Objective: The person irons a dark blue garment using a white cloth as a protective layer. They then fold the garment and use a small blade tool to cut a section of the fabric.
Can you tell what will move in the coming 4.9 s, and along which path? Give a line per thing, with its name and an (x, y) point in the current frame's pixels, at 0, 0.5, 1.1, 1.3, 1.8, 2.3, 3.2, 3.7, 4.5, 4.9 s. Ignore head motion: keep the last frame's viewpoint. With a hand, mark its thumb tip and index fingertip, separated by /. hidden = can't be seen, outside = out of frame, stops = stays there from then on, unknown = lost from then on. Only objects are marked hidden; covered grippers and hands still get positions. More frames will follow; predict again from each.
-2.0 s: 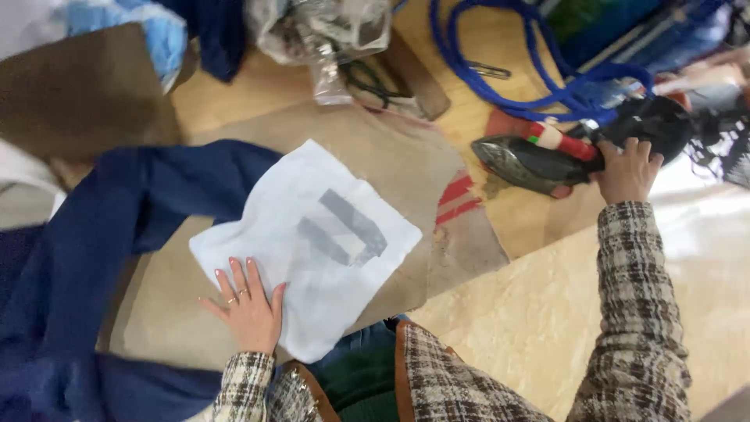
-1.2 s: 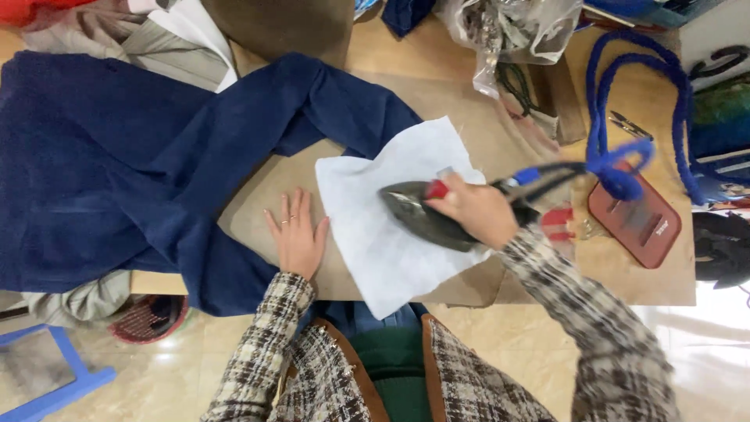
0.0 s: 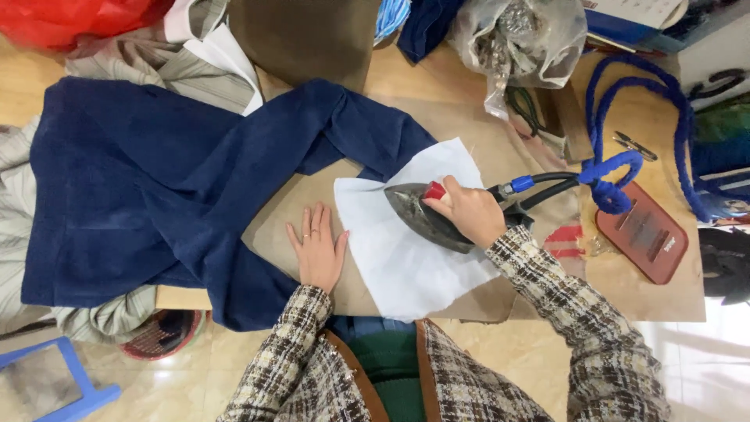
steam iron with red handle: (445, 213) (426, 216) (416, 215) (431, 212) (427, 214) (480, 240) (668, 240) (659, 243) stops
white pressing cloth: (412, 232) (412, 232) (412, 232) (412, 232) (412, 232) (412, 232) (412, 232) (425, 224) (547, 158) (547, 158)
left hand: (348, 231)/(326, 207) (346, 231)/(325, 207) (341, 230)/(324, 206) (341, 230)/(325, 207) (339, 228)/(325, 207) (342, 230)/(325, 207) (351, 231)/(337, 230) (391, 244)/(389, 240) (371, 226)/(356, 193) (368, 213)/(366, 203)
right hand: (425, 203)/(449, 190) (395, 210)/(416, 198) (390, 214)/(411, 197) (411, 208)/(430, 190) (404, 211)/(422, 196) (459, 239)/(476, 217) (643, 227)/(679, 187) (391, 274)/(398, 253) (476, 193)/(487, 178) (389, 218)/(387, 199)

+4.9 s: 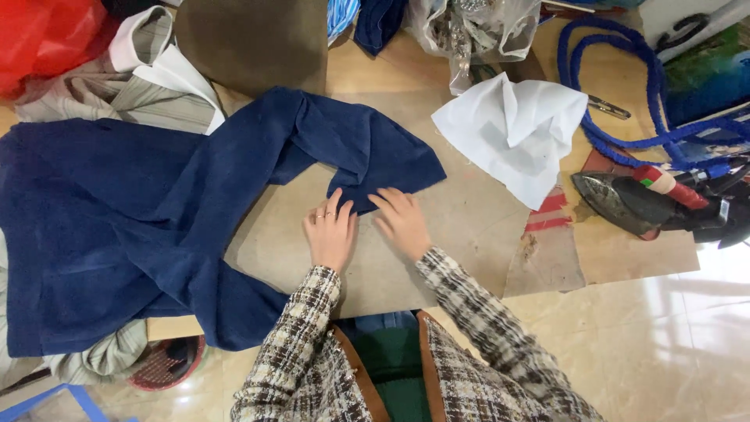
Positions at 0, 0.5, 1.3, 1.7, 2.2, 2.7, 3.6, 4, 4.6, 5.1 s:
left hand: (353, 213)/(350, 203) (368, 205)/(340, 185) (330, 243)/(346, 204) (282, 140)/(302, 116) (373, 258)/(378, 240) (318, 181)/(310, 184) (374, 216)/(366, 198) (381, 205)/(387, 201) (374, 213)/(378, 198) (322, 185)/(316, 182)
right hand: (375, 215)/(370, 195) (386, 177)/(381, 169) (480, 160)/(458, 140) (449, 83)/(434, 71) (447, 195)/(424, 174) (384, 142)/(388, 134) (429, 193)/(424, 166) (426, 186)/(424, 164) (438, 181)/(432, 167) (392, 206)/(385, 197)

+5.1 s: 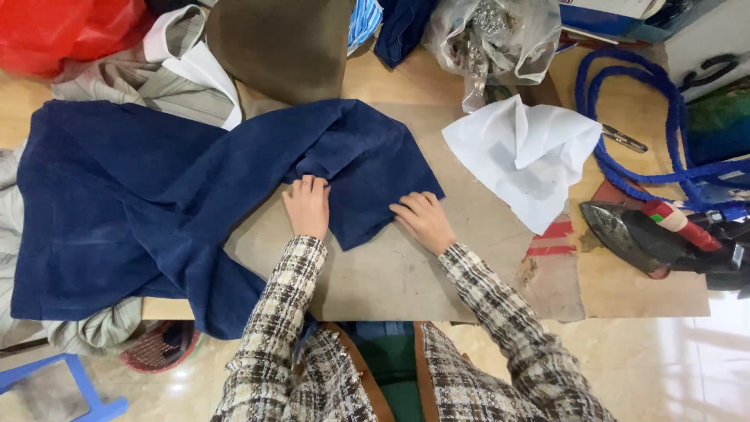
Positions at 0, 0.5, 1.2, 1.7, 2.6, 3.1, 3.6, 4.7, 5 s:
left hand: (329, 186)/(324, 182) (362, 241)/(337, 221) (348, 229)/(354, 219) (359, 248)/(349, 218) (357, 238)/(346, 195) (318, 192)/(322, 183) (375, 133)/(379, 125) (402, 227)/(405, 192) (403, 228)/(407, 193)
right hand: (395, 214)/(389, 205) (410, 204)/(406, 189) (402, 208)/(392, 201) (395, 214)/(381, 200) (408, 193)/(398, 184) (421, 198)/(406, 185) (402, 255)/(402, 262) (429, 196)/(426, 188) (415, 177)/(414, 178)

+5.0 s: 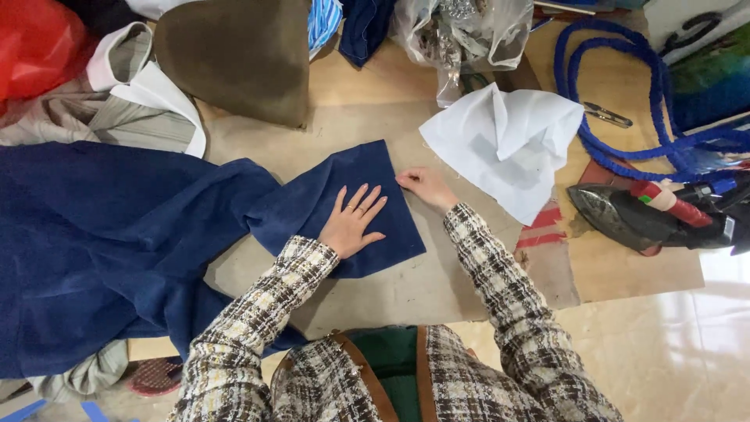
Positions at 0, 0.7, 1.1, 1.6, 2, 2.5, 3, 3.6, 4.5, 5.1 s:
steam iron with red handle: (639, 215) (639, 215) (639, 215) (639, 215) (639, 215) (639, 215) (639, 215) (628, 212) (409, 187) (437, 225)
white pressing cloth: (506, 144) (506, 144) (506, 144) (506, 144) (505, 133) (481, 170) (406, 153) (387, 184) stops
left hand: (386, 235)/(387, 198) (392, 207)/(392, 181) (387, 194)/(389, 164) (375, 185)/(371, 155) (419, 212)/(424, 166) (412, 119)/(420, 112) (336, 192)/(346, 193) (414, 226)/(406, 188) (414, 294)/(410, 254) (418, 299)/(421, 263)
right hand: (394, 179)/(394, 180) (395, 181)/(402, 173) (391, 219)/(402, 185) (455, 196)/(472, 172) (495, 169)/(495, 170) (515, 163)/(523, 137) (479, 213)/(465, 207) (627, 206)/(661, 183) (387, 173)/(408, 154) (422, 219)/(442, 203)

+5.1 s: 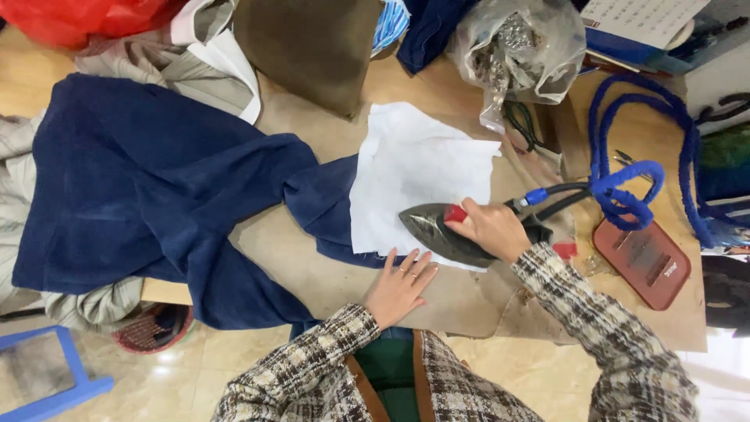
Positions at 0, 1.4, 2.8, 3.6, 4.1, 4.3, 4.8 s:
steam iron with red handle: (459, 232) (437, 179) (445, 191) (577, 260) (643, 261) (645, 262) (658, 266)
white pressing cloth: (416, 182) (416, 182) (416, 182) (416, 182) (417, 161) (430, 96) (402, 70)
left hand: (426, 301)/(436, 266) (438, 296)/(442, 288) (441, 292)/(441, 288) (435, 261)/(436, 243) (434, 178)/(426, 190) (418, 37)/(418, 38) (399, 244)/(397, 218)
right hand: (448, 223)/(469, 211) (424, 158)/(444, 147) (425, 176)/(446, 167) (562, 262)/(580, 230) (642, 242)/(671, 229) (640, 235)/(674, 224) (549, 152)/(568, 130)

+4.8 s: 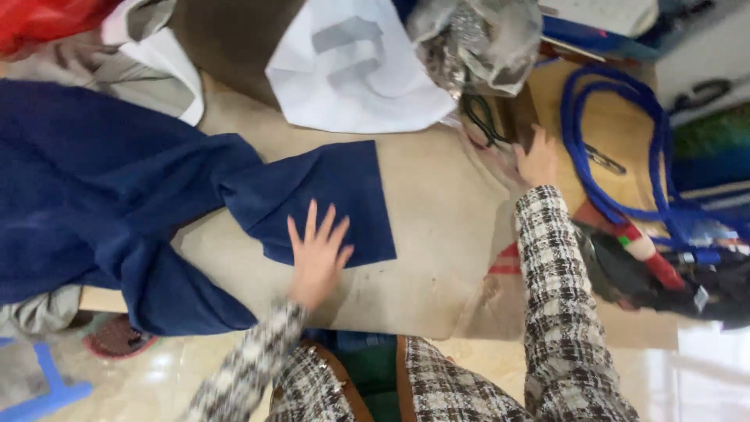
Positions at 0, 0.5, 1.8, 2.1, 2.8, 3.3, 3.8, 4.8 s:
brown wooden block: (523, 123) (531, 115) (368, 182) (420, 183) (471, 191) stops
left hand: (351, 243)/(349, 217) (305, 266)/(296, 243) (314, 206)/(302, 177) (326, 220)/(314, 193) (351, 187)/(350, 163) (358, 185)/(357, 175) (356, 179)/(355, 178) (291, 196)/(297, 191)
right hand: (515, 145)/(533, 123) (524, 143)/(549, 116) (364, 198)/(377, 166) (417, 189)/(434, 162) (397, 205)/(402, 191) (375, 204)/(381, 189) (351, 216)/(351, 204) (367, 179)/(366, 175)

